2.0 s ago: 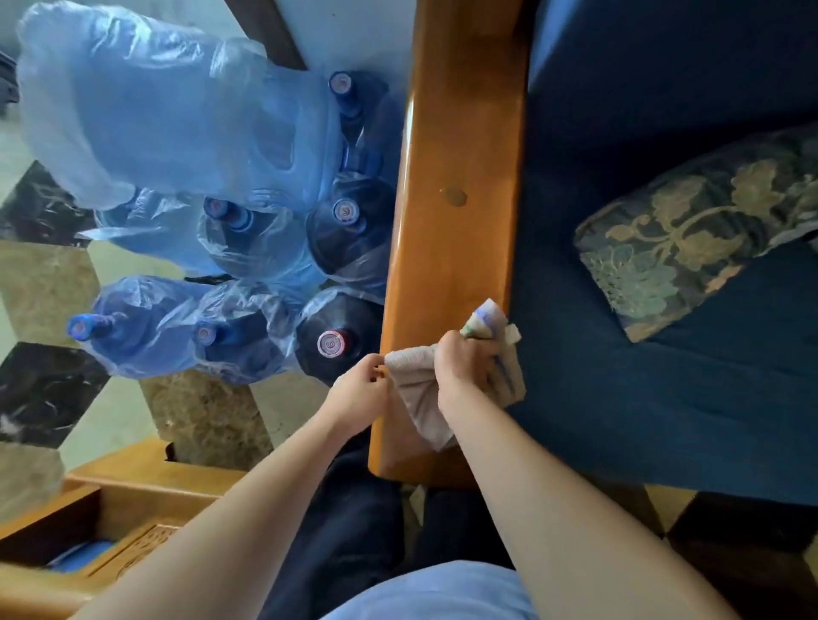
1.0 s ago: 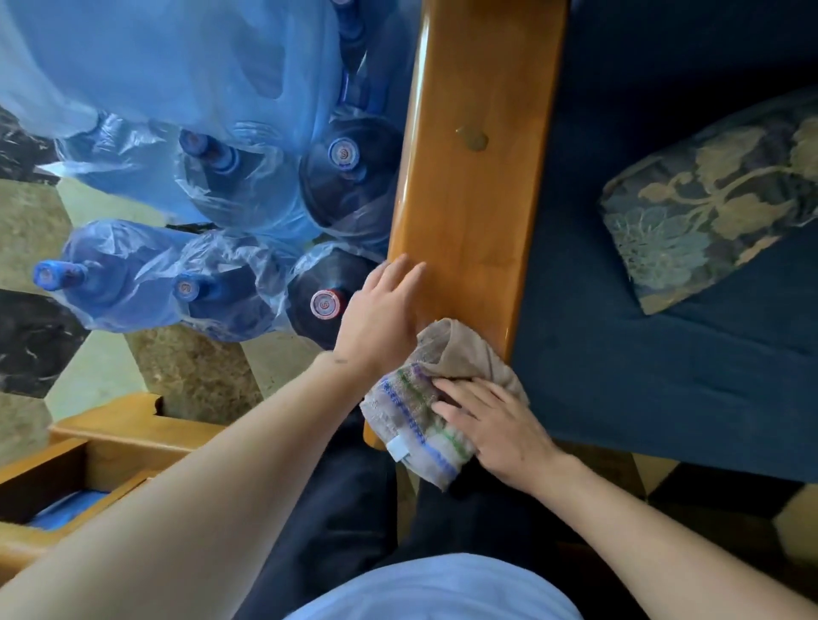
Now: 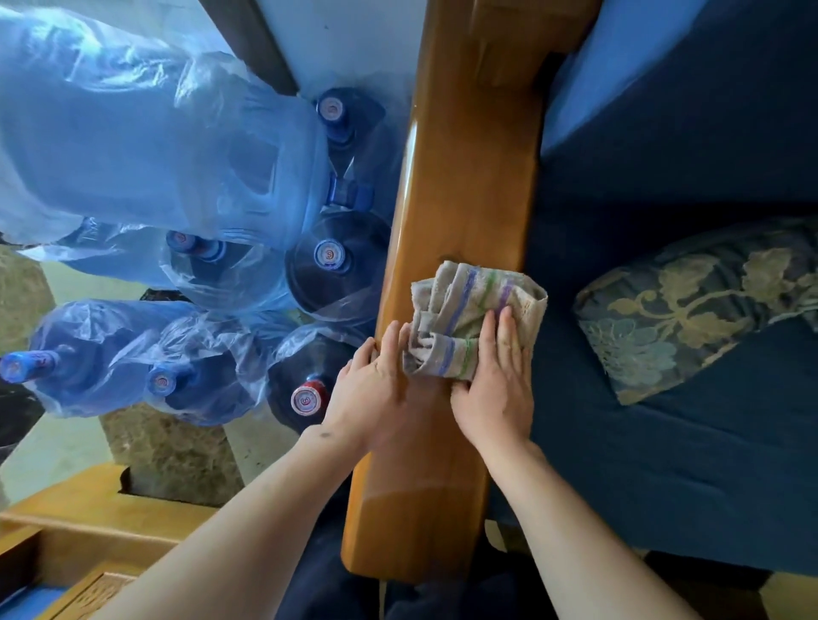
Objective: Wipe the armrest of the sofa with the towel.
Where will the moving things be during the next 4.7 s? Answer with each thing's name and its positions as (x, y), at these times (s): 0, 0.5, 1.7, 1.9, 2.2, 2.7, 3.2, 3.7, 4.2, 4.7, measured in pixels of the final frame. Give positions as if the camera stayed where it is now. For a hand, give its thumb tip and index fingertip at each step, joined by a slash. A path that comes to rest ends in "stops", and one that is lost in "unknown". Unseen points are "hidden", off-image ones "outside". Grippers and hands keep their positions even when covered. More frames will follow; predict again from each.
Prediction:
beige striped towel: (473, 320) (461, 207) (443, 287) (443, 232) (440, 126) (441, 110) (437, 364) (405, 598) outside outside
left hand: (413, 383)/(401, 319) (398, 387)/(401, 322) (416, 389)/(416, 336) (421, 384)/(413, 337) (418, 367)/(419, 344) (408, 386)/(420, 333) (391, 499)/(365, 448) outside outside outside
right hand: (458, 370)/(498, 311) (441, 252)/(468, 178) (449, 330)/(456, 263) (447, 279)/(450, 204) (437, 164)/(442, 96) (435, 148)/(443, 90) (446, 410)/(445, 353) (425, 617)/(410, 591) outside outside

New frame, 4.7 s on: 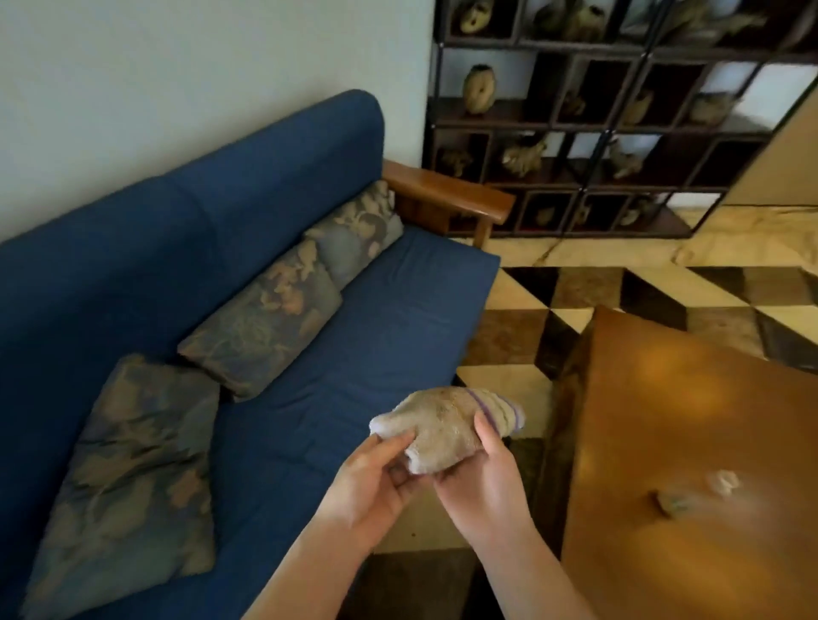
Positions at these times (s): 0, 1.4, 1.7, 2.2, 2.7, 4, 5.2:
beige striped towel: (445, 428) (578, 201) (585, 181) (558, 179) (525, 179) (466, 188) (421, 175)
left hand: (414, 435)/(420, 428) (570, 202)/(566, 212) (576, 186)/(575, 192) (546, 176)/(544, 184) (514, 184)/(515, 186) (448, 187)/(451, 187) (445, 186)/(435, 191)
right hand: (473, 412)/(447, 405) (591, 190)/(578, 198) (593, 169)/(581, 182) (562, 171)/(550, 178) (524, 172)/(520, 181) (456, 178)/(458, 188) (425, 178)/(419, 182)

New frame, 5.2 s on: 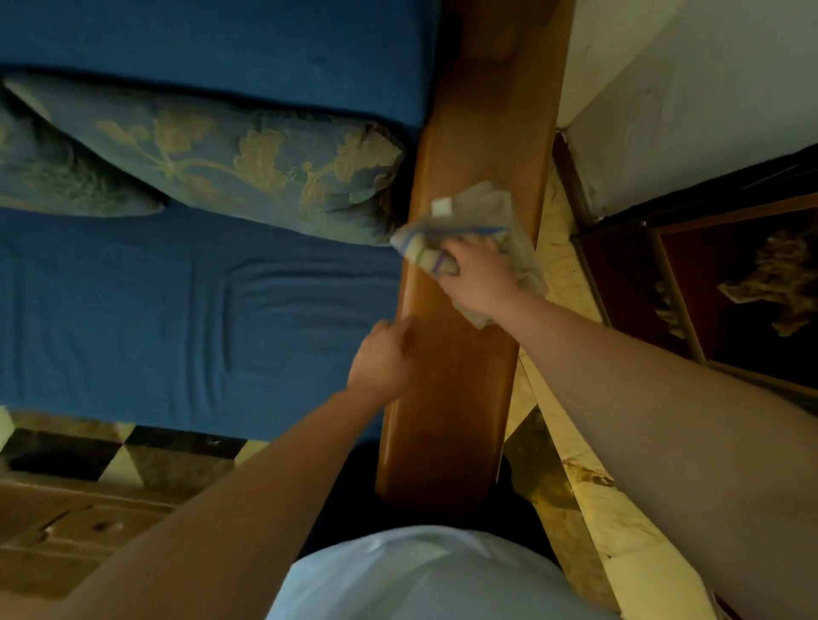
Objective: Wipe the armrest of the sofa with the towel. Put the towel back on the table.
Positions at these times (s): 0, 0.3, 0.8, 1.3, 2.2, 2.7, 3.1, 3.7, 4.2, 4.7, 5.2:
beige striped towel: (470, 251) (441, 377) (429, 483) (444, 429) (498, 107) (491, 153) (472, 238) (455, 404) (455, 497) outside outside
left hand: (404, 347)/(410, 314) (387, 425)/(389, 415) (400, 407)/(397, 368) (410, 286)/(424, 237) (408, 258)/(423, 169) (414, 276)/(412, 201) (411, 344)/(390, 304) (379, 450)/(384, 428) (429, 547)/(456, 558) outside outside
right hand: (439, 273)/(441, 255) (408, 423)/(408, 398) (402, 538)/(405, 511) (424, 467)/(423, 427) (459, 131)/(489, 78) (449, 178)/(486, 122) (434, 263)/(464, 208) (435, 437)/(435, 394) (480, 488)/(456, 472) outside unknown

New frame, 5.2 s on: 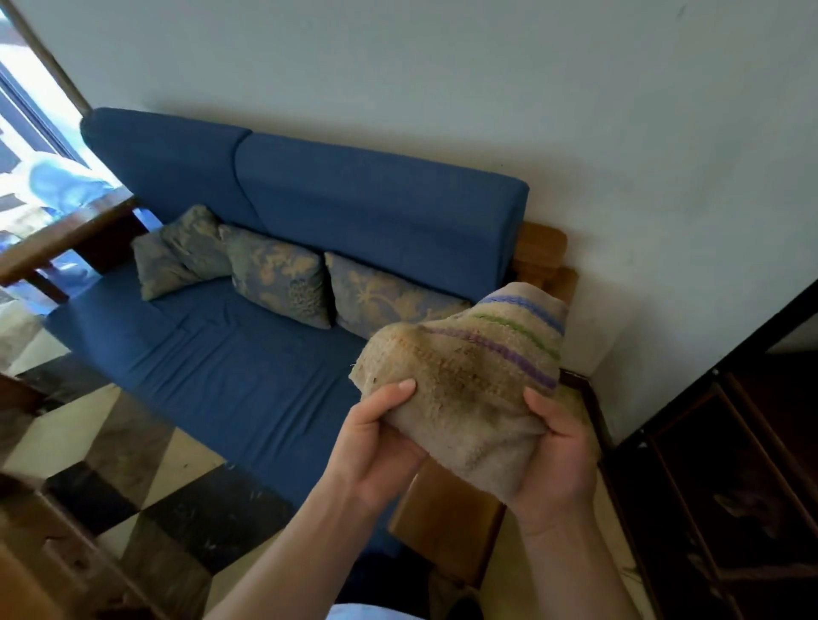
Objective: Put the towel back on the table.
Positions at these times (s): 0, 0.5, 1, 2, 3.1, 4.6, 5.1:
beige striped towel: (465, 384) (385, 362) (100, 370) outside outside outside outside
left hand: (422, 391)/(440, 366) (305, 343)/(353, 336) (22, 358)/(99, 353) outside outside outside outside
right hand: (516, 390)/(478, 348) (431, 345)/(404, 325) (131, 317)/(108, 332) outside outside outside outside

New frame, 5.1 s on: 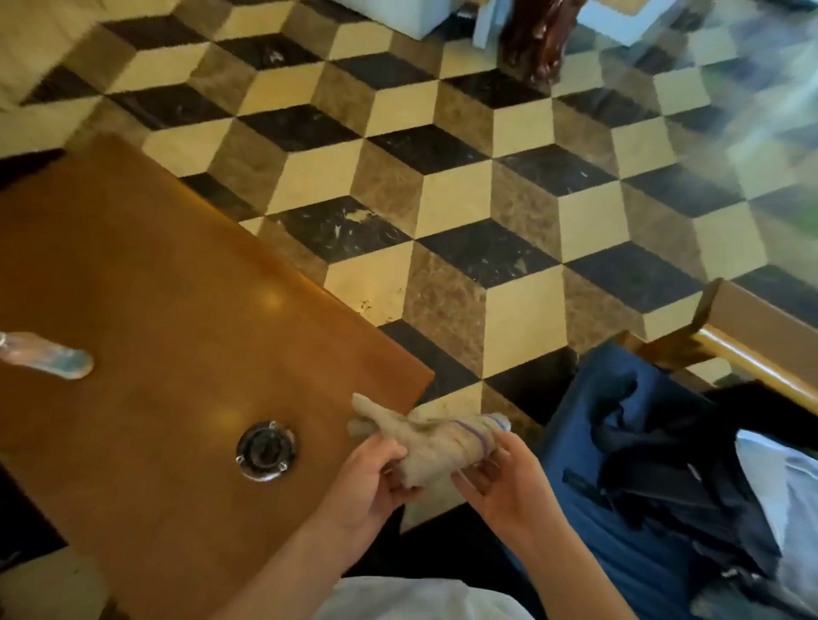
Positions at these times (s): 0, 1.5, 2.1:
beige striped towel: (429, 442) (397, 375) (362, 362)
left hand: (407, 449)/(421, 431) (376, 400)/(380, 397) (323, 374)/(335, 373)
right hand: (481, 436)/(465, 430) (408, 357)/(406, 354) (358, 336)/(358, 341)

